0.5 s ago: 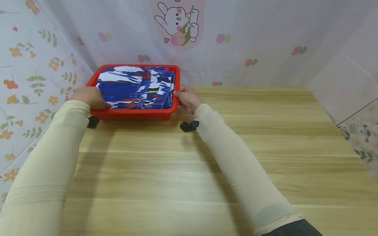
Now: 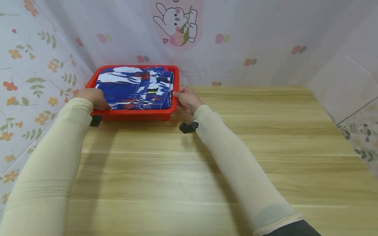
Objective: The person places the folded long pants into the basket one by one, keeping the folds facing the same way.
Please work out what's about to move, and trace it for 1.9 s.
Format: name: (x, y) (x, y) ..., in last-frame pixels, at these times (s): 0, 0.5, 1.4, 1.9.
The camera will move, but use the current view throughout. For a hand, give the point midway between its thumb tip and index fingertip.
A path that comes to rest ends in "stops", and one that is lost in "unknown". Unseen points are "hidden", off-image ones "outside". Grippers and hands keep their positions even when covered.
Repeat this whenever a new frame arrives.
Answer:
left hand: (107, 107) (122, 95) (172, 86) (171, 86)

